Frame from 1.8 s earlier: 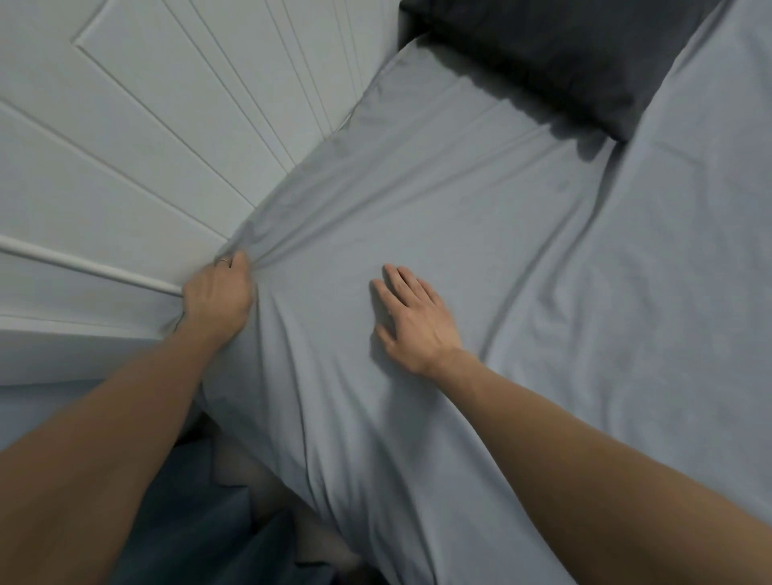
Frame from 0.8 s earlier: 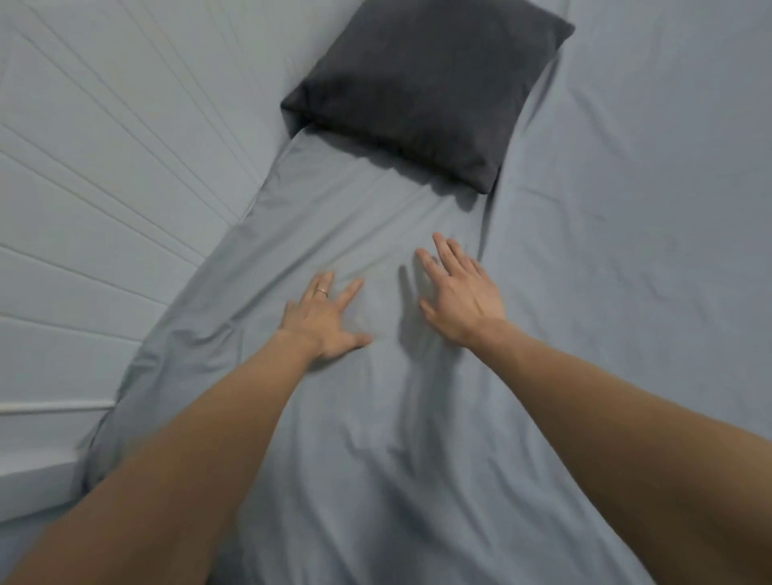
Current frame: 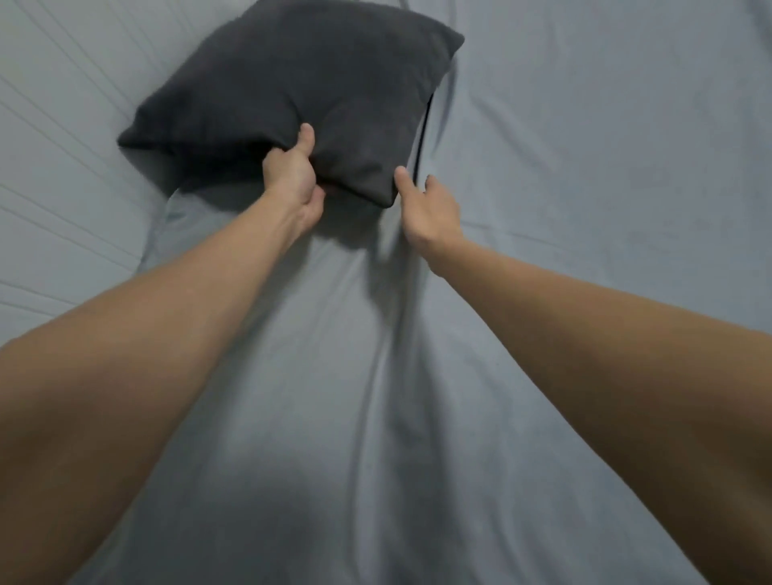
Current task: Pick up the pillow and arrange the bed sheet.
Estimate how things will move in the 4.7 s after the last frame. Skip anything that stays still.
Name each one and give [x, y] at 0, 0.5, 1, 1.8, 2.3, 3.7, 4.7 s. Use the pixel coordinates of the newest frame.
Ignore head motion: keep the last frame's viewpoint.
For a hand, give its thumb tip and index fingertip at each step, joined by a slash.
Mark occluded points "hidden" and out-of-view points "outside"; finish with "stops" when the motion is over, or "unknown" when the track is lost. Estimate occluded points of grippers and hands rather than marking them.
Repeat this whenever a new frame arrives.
dark gray square pillow: [308, 90] outside [529, 155] [358, 170] [367, 173] [180, 316] [180, 316]
light gray bed sheet: [531, 235] [531, 235] [515, 345] [416, 348] [388, 369] outside outside
left hand: [315, 129]/[314, 136] [446, 119]/[443, 123] [310, 270]/[298, 256] [189, 252]/[192, 258] [119, 381]/[88, 414] outside/[8, 572] outside/[6, 575]
right hand: [398, 168]/[411, 192] [529, 71]/[503, 90] [579, 209]/[580, 204] [435, 220]/[440, 193] [438, 215]/[472, 203] [48, 583]/[3, 544] [19, 570]/[12, 550]

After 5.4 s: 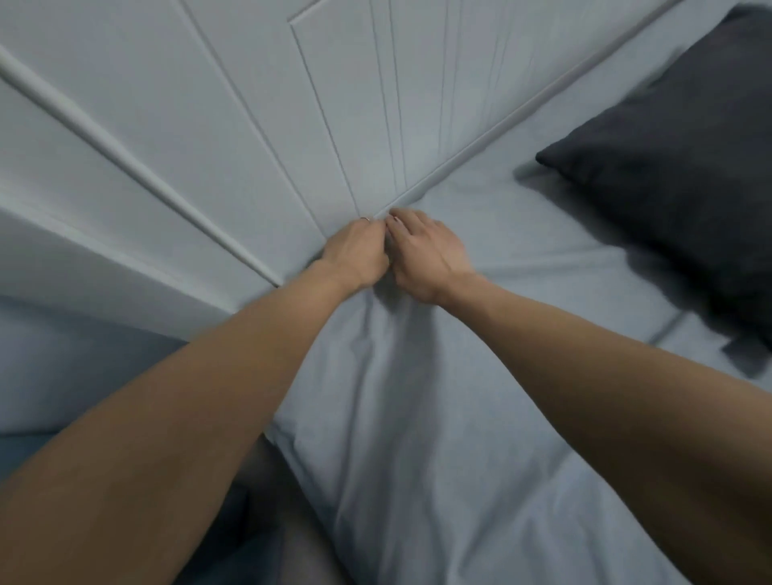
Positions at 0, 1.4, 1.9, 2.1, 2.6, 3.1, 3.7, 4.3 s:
dark gray square pillow: [700, 169] [700, 169] [734, 174] [720, 182] outside outside outside outside
light gray bed sheet: [543, 265] outside outside outside outside outside outside outside
left hand: [377, 249]/[381, 236] [500, 185]/[493, 154] [650, 104]/[612, 130] [688, 124]/[647, 141] outside [598, 142]/[584, 112] [593, 106]/[584, 85] [653, 90]/[638, 72]
right hand: [396, 258]/[391, 225] [533, 234]/[544, 202] outside outside outside outside outside outside

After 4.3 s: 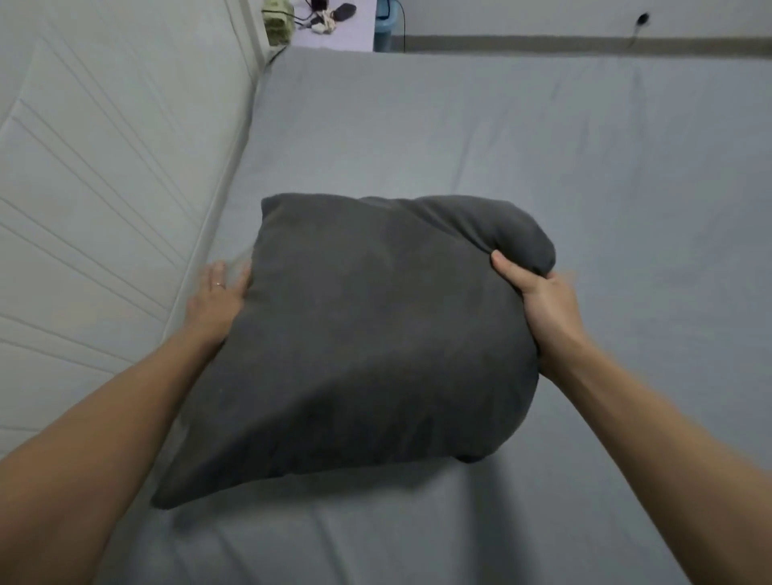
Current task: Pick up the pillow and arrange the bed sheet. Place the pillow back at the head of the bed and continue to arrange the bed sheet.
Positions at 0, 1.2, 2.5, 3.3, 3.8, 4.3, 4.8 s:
dark gray square pillow: [374, 332] [270, 317] outside stops
light gray bed sheet: [615, 296] [495, 320] outside outside outside outside outside
left hand: [256, 286]/[237, 265] [199, 253]/[174, 245] outside outside outside outside outside
right hand: [490, 256]/[491, 258] [348, 287]/[399, 259] outside outside outside outside outside

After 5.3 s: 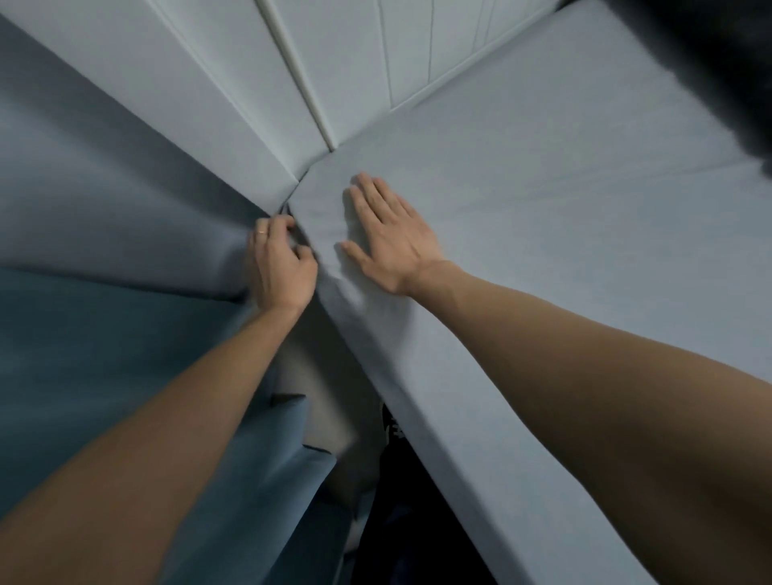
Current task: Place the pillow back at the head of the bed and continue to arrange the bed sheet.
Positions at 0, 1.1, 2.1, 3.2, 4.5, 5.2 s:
light gray bed sheet: [567, 229] outside [660, 337] outside stops
left hand: [294, 247]/[293, 230] [744, 186]/[758, 159] [410, 196]/[401, 155] outside/[757, 326] unknown
right hand: [345, 241]/[358, 184] [719, 212]/outside [501, 303]/[522, 255] outside unknown

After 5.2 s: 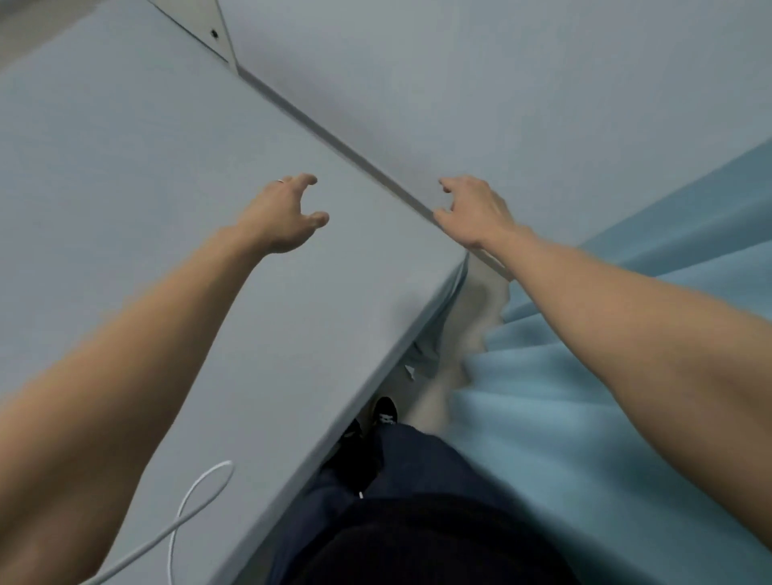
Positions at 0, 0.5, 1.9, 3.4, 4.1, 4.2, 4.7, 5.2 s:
left hand: [323, 212]/[309, 176] [395, 146]/[385, 107] [265, 60]/[218, 52] outside outside outside outside outside
right hand: [439, 210]/[444, 191] [485, 142]/[490, 114] outside outside outside outside outside outside

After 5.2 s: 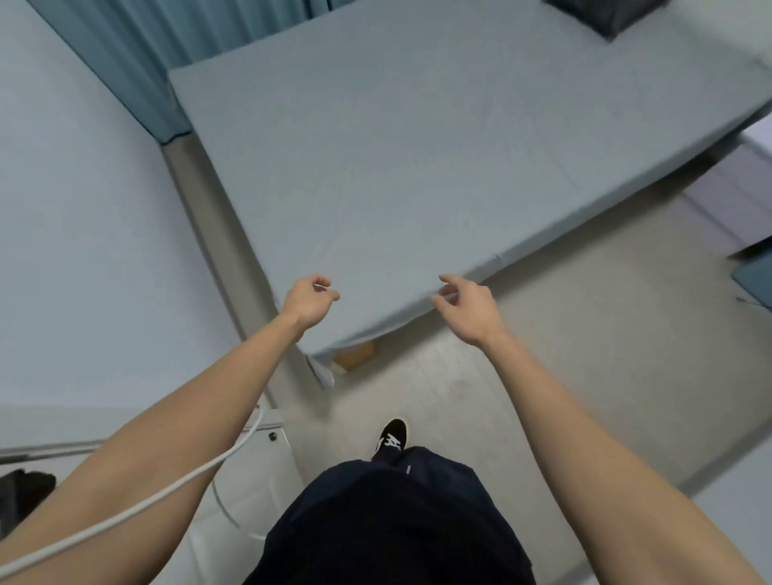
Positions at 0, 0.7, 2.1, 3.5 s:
light gray bed sheet: [434, 139] [434, 139] [391, 284] [412, 270]
left hand: [338, 295]/[332, 289] [346, 436]/[324, 424] [324, 370]/[325, 371] [324, 348]/[321, 332]
right hand: [436, 296]/[441, 278] [443, 358]/[441, 333] [384, 340]/[390, 342] [342, 350]/[333, 329]

